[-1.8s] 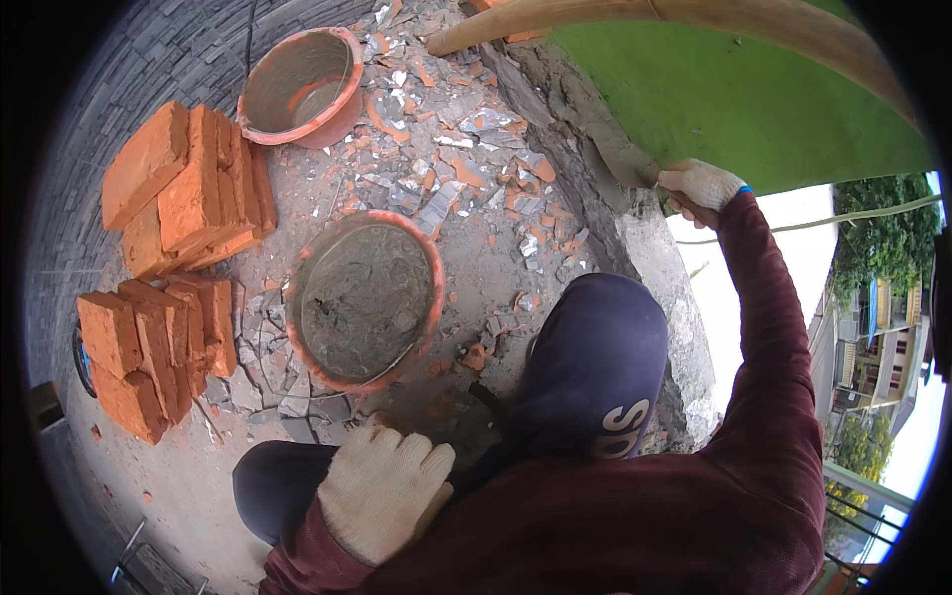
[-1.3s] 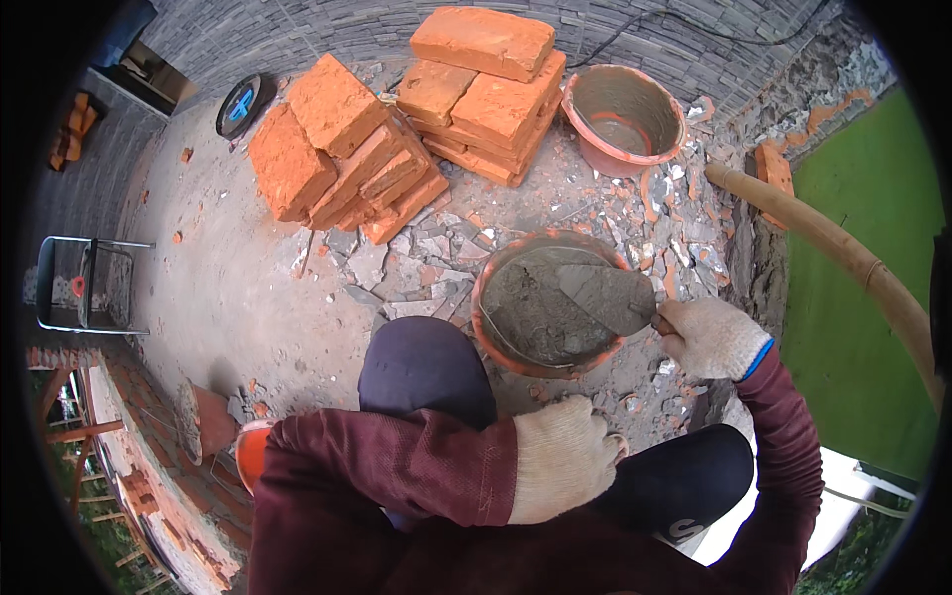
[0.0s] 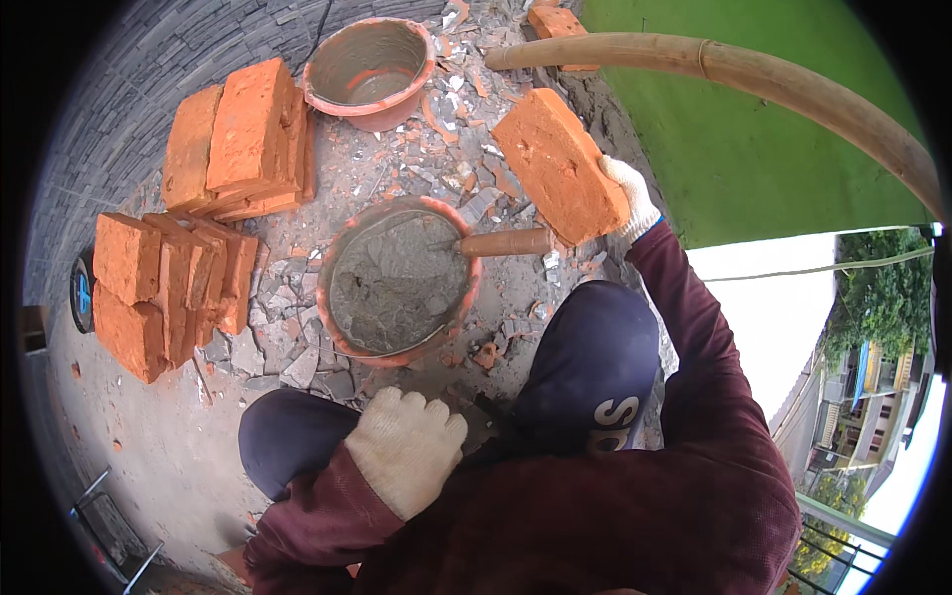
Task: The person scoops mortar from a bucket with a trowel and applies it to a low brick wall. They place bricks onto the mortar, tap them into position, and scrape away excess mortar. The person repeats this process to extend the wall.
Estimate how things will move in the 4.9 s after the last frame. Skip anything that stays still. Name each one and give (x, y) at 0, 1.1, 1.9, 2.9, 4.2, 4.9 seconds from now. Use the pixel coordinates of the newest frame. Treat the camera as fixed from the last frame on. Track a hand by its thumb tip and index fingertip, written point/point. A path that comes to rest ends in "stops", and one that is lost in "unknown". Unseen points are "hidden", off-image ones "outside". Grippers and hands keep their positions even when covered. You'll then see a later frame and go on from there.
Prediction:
red clay brick: (559, 165) (573, 232) (597, 112) (604, 112) (605, 113) (600, 103)
left hand: (452, 453)/(445, 438) (456, 447)/(456, 427) (471, 456)/(471, 432) (474, 436)/(479, 409) (482, 445)/(494, 414) (471, 459)/(485, 420)
right hand: (600, 156)/(564, 155) (565, 255)/(585, 206) (590, 126)/(604, 92) (577, 115)/(602, 93) (575, 103)/(587, 81) (571, 100)/(585, 78)

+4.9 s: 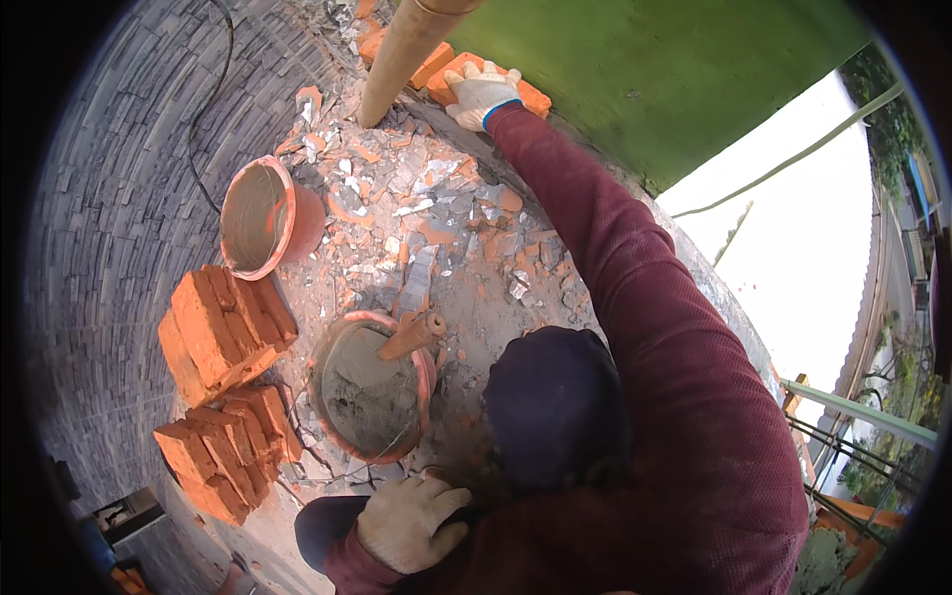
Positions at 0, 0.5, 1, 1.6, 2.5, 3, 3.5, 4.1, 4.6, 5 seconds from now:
metal trowel with wooden handle: (387, 350) (387, 350) (387, 350) (387, 350) (495, 199) (564, 208) (507, 343) (541, 307) (475, 357) (530, 359)
orange bucket of mortar: (372, 387) (372, 387) (372, 387) (372, 387) (377, 386) (363, 390) (377, 403) (435, 373) (446, 363) (450, 355)
red clay brick: (488, 88) (490, 92) (487, 94) (499, 111) stops
left hand: (463, 533)/(467, 497) (467, 542)/(474, 504) (457, 546)/(464, 504) (396, 509)/(386, 468) (293, 428)/(306, 411) (279, 418)/(294, 397) (298, 404)/(329, 380) (356, 385)/(381, 381) (365, 377)/(363, 356) (376, 370)/(367, 340)
right hand: (455, 108)/(455, 76) (460, 106)/(459, 76) (456, 110)/(467, 73) (447, 194)/(456, 172) (506, 258)/(525, 239) (559, 264)/(573, 250) (586, 388)/(591, 363) (597, 353)/(595, 329) (547, 420)/(559, 400) (577, 389)/(601, 370)

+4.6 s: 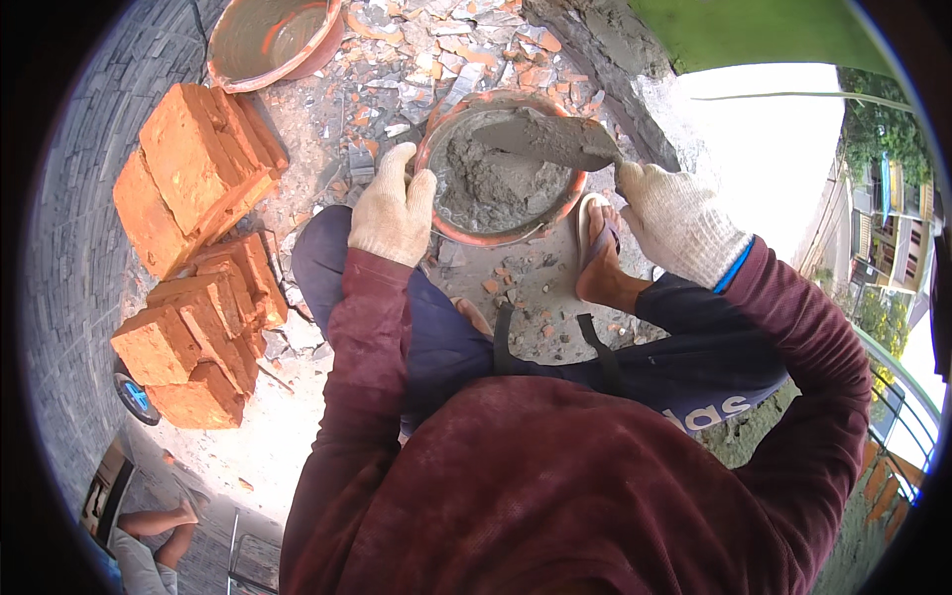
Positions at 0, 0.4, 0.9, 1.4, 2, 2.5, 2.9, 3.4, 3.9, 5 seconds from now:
metal trowel with wooden handle: (577, 146) (612, 160) (560, 176) (585, 173) (713, 104) (700, 132) (706, 141) (598, 118) (561, 180) (718, 124)
left hand: (426, 173)/(417, 153) (432, 169)/(421, 137) (426, 233)/(387, 182) (375, 328)/(338, 275) (507, 250)/(481, 202) (553, 279)/(522, 234) (661, 414)/(694, 386) (597, 409)/(615, 388) (544, 377)/(539, 367) (531, 354)/(538, 331)
right hand: (632, 214)/(634, 201) (645, 195)/(656, 186) (613, 207)/(620, 197) (633, 201)/(639, 190) (719, 160)/(725, 129) (723, 160)/(712, 161) (728, 173)/(723, 168) (655, 139)/(652, 120) (615, 194)/(612, 181) (726, 180)/(729, 156)

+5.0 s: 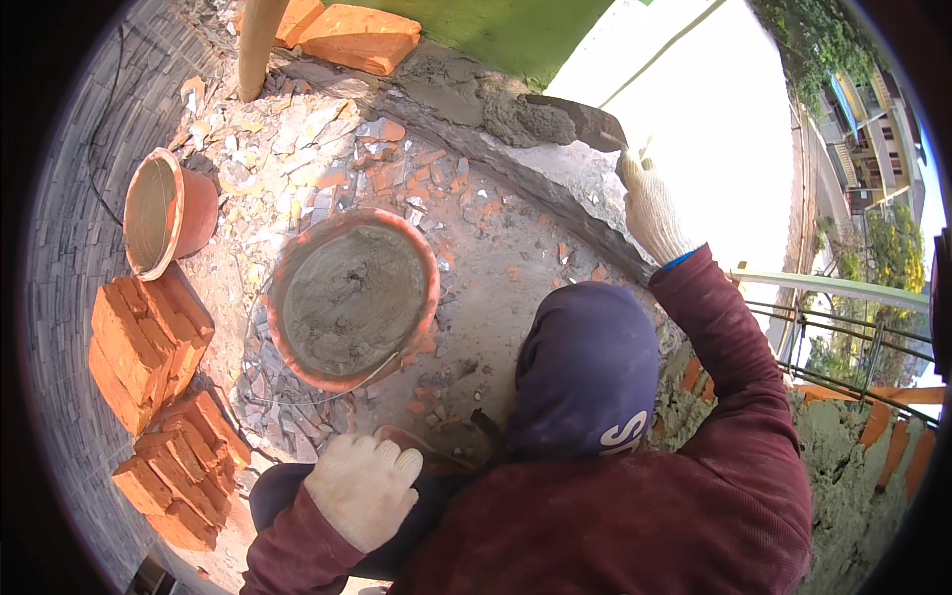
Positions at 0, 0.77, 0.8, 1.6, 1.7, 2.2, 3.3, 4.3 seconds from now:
metal trowel with wooden handle: (595, 129) (584, 159) (571, 161) (622, 186) (612, 167) (601, 155) (371, 284) (488, 67)
left hand: (407, 494)/(403, 472) (394, 490)/(394, 458) (392, 487)/(394, 455) (401, 450)/(405, 415) (399, 447)/(405, 414) (423, 463)/(425, 426) (411, 502)/(408, 497) (407, 483)/(396, 477)
right hand: (639, 192)/(631, 160) (614, 201)/(623, 204) (604, 199)/(616, 202) (650, 224)/(657, 232) (639, 209)/(643, 216) (634, 196)/(636, 198) (443, 257)/(443, 240) (564, 114)/(567, 109)

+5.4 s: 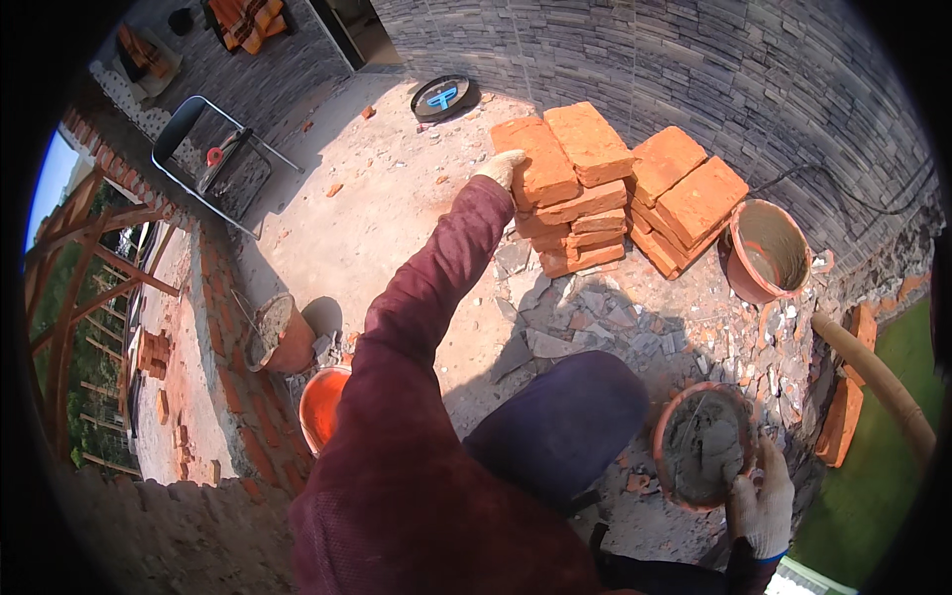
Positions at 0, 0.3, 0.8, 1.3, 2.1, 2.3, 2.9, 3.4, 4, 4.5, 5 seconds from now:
red clay brick: (534, 161) (539, 161) (573, 160) (816, 468) (800, 512) (800, 506) (808, 510) stops
left hand: (519, 144)/(527, 150) (530, 143)/(540, 149) (567, 172)/(571, 148) (801, 487)/(810, 456) (618, 551)/(647, 538) (612, 545)/(638, 534) (765, 500)/(778, 490) (791, 479)/(823, 459) (793, 472)/(824, 453) (790, 469)/(823, 449) (787, 477)/(824, 456)
right hand: (744, 484)/(767, 439) (737, 495)/(760, 452) (745, 465)/(772, 409) (818, 465)/(832, 451) (790, 512)/(823, 500) (788, 507)/(821, 496) (796, 503)/(807, 500) (765, 526)/(789, 524) stops

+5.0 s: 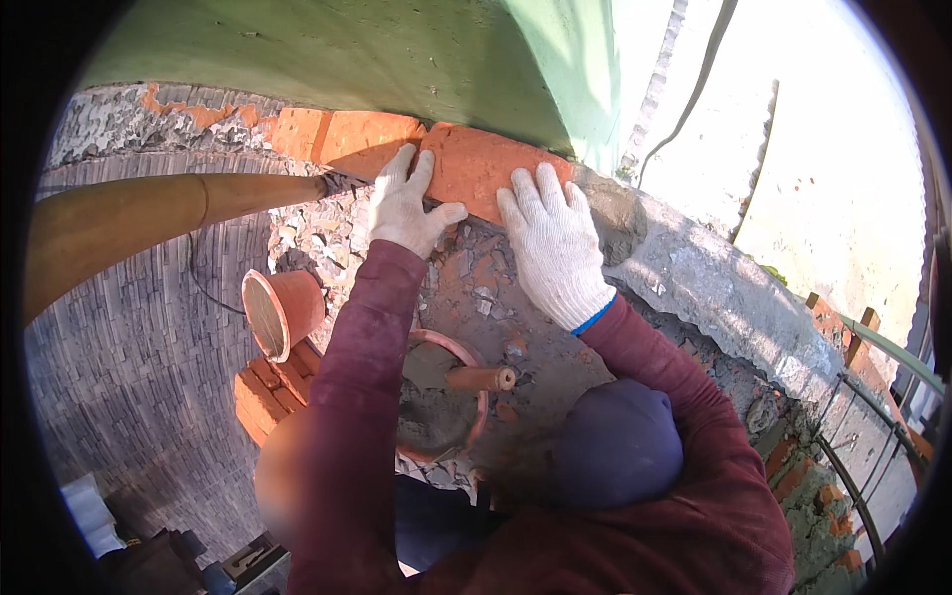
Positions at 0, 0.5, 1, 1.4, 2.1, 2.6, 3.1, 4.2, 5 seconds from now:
metal trowel with wooden handle: (454, 378) (454, 378) (454, 377) (471, 367) (423, 166) (424, 154) (443, 153) (424, 431) (453, 435)
left hand: (460, 213)/(421, 152) (476, 202)/(437, 146) (479, 261)/(471, 204) (302, 287)/(304, 263) (543, 211)/(514, 181) (543, 212)/(515, 174) (501, 225)/(494, 177) (366, 368)/(375, 358) (399, 381)/(402, 362)
right hand: (521, 237)/(512, 189) (533, 224)/(518, 182) (498, 387)/(485, 356) (593, 388)/(569, 353) (501, 203)/(480, 157) (509, 190)/(492, 145) (518, 161)/(496, 108) (452, 424)/(461, 399) (482, 441)/(505, 417)

